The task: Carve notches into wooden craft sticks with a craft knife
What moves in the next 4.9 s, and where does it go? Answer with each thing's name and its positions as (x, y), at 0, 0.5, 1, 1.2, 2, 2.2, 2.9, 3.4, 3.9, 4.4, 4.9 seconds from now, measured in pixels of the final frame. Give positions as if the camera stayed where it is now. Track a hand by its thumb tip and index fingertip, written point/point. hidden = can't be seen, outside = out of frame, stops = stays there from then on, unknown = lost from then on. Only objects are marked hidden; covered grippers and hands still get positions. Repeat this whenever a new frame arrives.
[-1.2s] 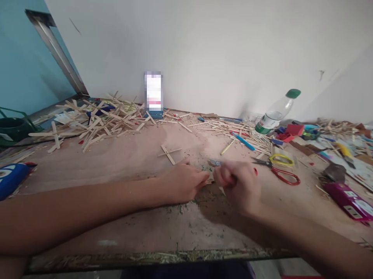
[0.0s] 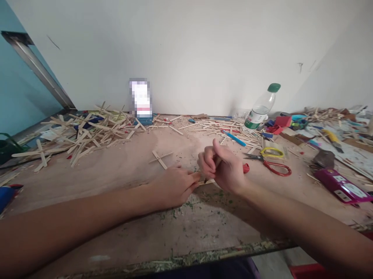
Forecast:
right hand: (214, 138)/(216, 170) (195, 153)/(216, 179) (207, 141)/(222, 166) (215, 137)/(220, 163) (205, 143)/(223, 165) (204, 145)/(223, 168) (207, 144)/(223, 170) stops

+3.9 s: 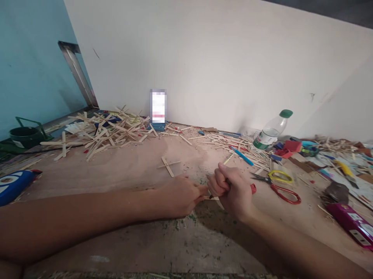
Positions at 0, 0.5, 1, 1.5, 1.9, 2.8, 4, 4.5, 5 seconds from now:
right hand: (217, 162)/(231, 189) (217, 162)/(231, 190) (218, 162)/(231, 191) (219, 161)/(231, 191) (214, 161)/(228, 188) (212, 174)/(225, 203) (219, 161)/(208, 166) (205, 175)/(200, 184) (208, 173)/(197, 175)

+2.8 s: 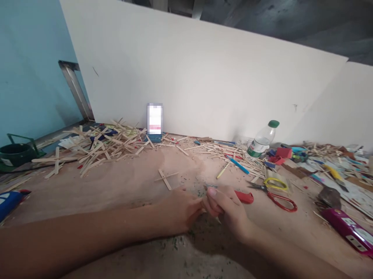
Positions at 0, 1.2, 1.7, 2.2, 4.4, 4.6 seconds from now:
right hand: (208, 187)/(223, 215) (214, 173)/(204, 178) (202, 187)/(198, 196) (204, 185)/(195, 187) (213, 193)/(197, 195) (210, 196)/(199, 200)

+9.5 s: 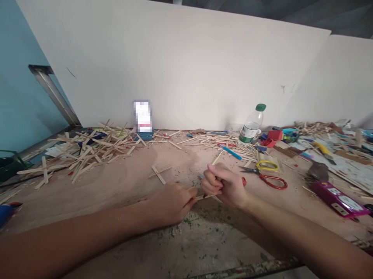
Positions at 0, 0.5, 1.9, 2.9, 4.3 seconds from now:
slim dark carving knife: (212, 187) (210, 188) (213, 182) (205, 184) (202, 186)
right hand: (207, 164)/(223, 185) (203, 165)/(204, 179) (209, 158)/(225, 179) (202, 164)/(221, 186) (196, 173)/(218, 190)

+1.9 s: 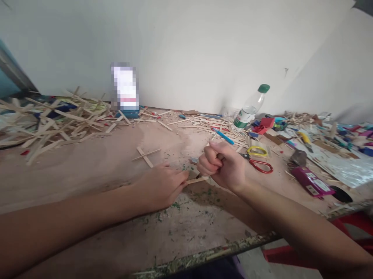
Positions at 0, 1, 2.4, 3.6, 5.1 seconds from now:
slim dark carving knife: (210, 166) (201, 168) (197, 170) (207, 163) (201, 168)
left hand: (185, 181)/(179, 187) (185, 182)/(180, 186) (184, 181)/(182, 183) (186, 175)/(186, 176) (183, 182)/(182, 186)
right hand: (209, 138)/(223, 163) (200, 145)/(219, 171) (192, 156)/(214, 174) (203, 137)/(223, 165) (198, 144)/(217, 169)

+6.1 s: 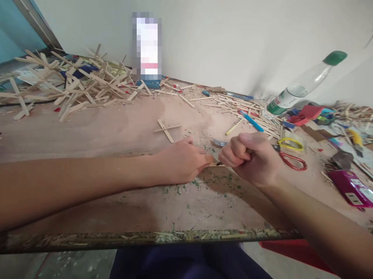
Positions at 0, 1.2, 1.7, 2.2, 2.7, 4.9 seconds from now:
slim dark carving knife: (235, 157) (234, 158) (233, 162) (232, 165) (235, 166) hidden
flat wooden craft stick: (216, 164) (222, 168) stops
left hand: (206, 164)/(201, 168) (204, 165)/(204, 167) (200, 169)/(211, 171) unknown
right hand: (238, 131)/(255, 158) (227, 147)/(248, 160) unknown

